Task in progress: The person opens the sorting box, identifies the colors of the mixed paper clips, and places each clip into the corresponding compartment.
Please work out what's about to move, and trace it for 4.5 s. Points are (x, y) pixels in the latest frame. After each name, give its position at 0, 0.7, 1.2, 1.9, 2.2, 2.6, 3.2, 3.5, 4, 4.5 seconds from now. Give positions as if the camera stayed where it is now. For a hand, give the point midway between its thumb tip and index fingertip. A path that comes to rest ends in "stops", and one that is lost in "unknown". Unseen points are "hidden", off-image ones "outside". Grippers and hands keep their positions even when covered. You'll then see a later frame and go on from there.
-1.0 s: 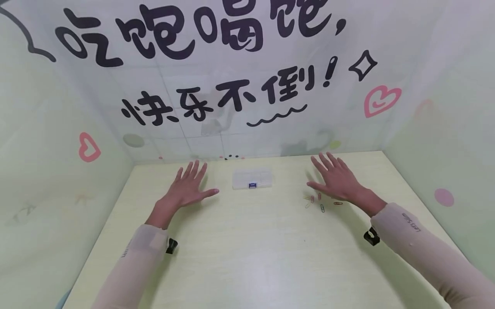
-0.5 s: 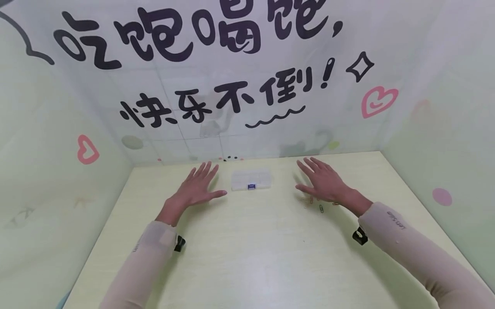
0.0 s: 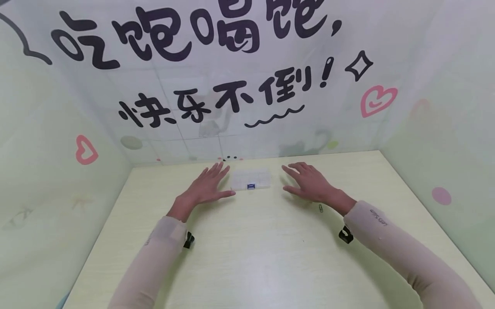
left hand: (225, 179) (235, 179) stops
right hand: (276, 177) (258, 183) (249, 185) (247, 187) (247, 185) (247, 185) (247, 190) (247, 188) (256, 178) (258, 178)

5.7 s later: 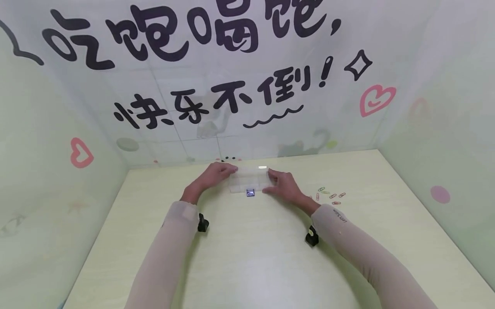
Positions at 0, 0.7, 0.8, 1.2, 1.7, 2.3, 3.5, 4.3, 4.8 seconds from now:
left hand: (230, 169) (225, 162) (225, 162) (224, 162) (224, 166) (226, 176) stops
right hand: (259, 179) (258, 180) (258, 180) (258, 180) (257, 180) (258, 180) (267, 179) (294, 191) (301, 196)

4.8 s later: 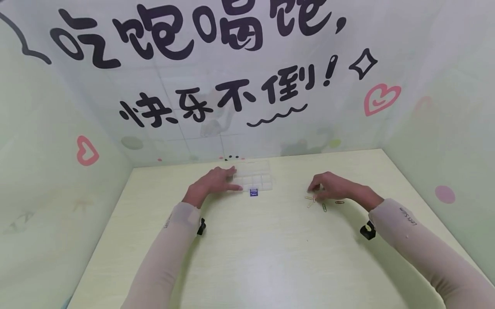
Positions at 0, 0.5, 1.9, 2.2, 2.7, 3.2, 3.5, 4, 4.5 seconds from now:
pink paper clip: (314, 198) (314, 199) (306, 188) (299, 185) (287, 180) (277, 177) (272, 176) (267, 176) (268, 176)
right hand: (304, 195) (306, 198) (299, 189) (292, 186) (280, 180) (271, 176) (266, 175) stops

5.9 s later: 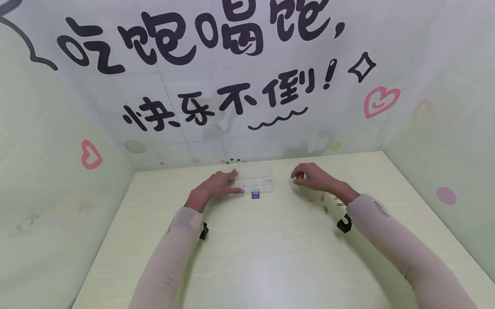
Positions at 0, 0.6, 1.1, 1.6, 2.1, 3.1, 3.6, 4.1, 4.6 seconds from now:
pink paper clip: (323, 198) (323, 198) (323, 198) (323, 198) (322, 197) (319, 196) (312, 191) (303, 188) (293, 184)
right hand: (286, 180) (298, 185) (307, 190) (314, 196) (315, 198) (314, 195) (307, 190) (298, 189) (288, 185)

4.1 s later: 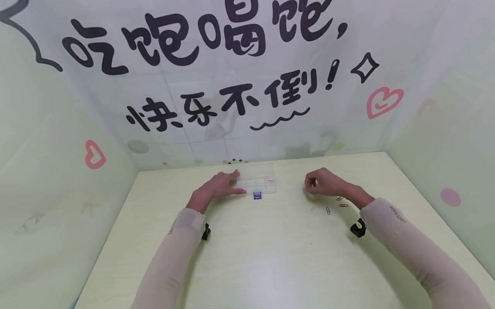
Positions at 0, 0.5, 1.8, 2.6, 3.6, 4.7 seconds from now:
pink paper clip: (306, 189) (295, 184) (272, 177) (271, 179) stops
right hand: (300, 190) (290, 186) (267, 177) (266, 177) (286, 184) (306, 199)

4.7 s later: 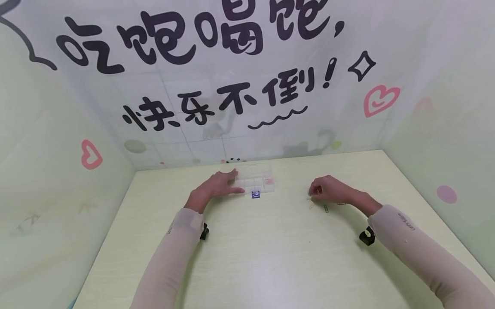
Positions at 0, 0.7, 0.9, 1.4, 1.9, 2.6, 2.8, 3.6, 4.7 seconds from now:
yellow paper clip: (311, 199) (311, 199) (310, 198) (308, 198) (305, 196) (292, 191) (286, 189) (271, 185) (269, 188)
right hand: (304, 197) (303, 199) (303, 198) (304, 199) (300, 196) (287, 189) (281, 188) (267, 183) (273, 183)

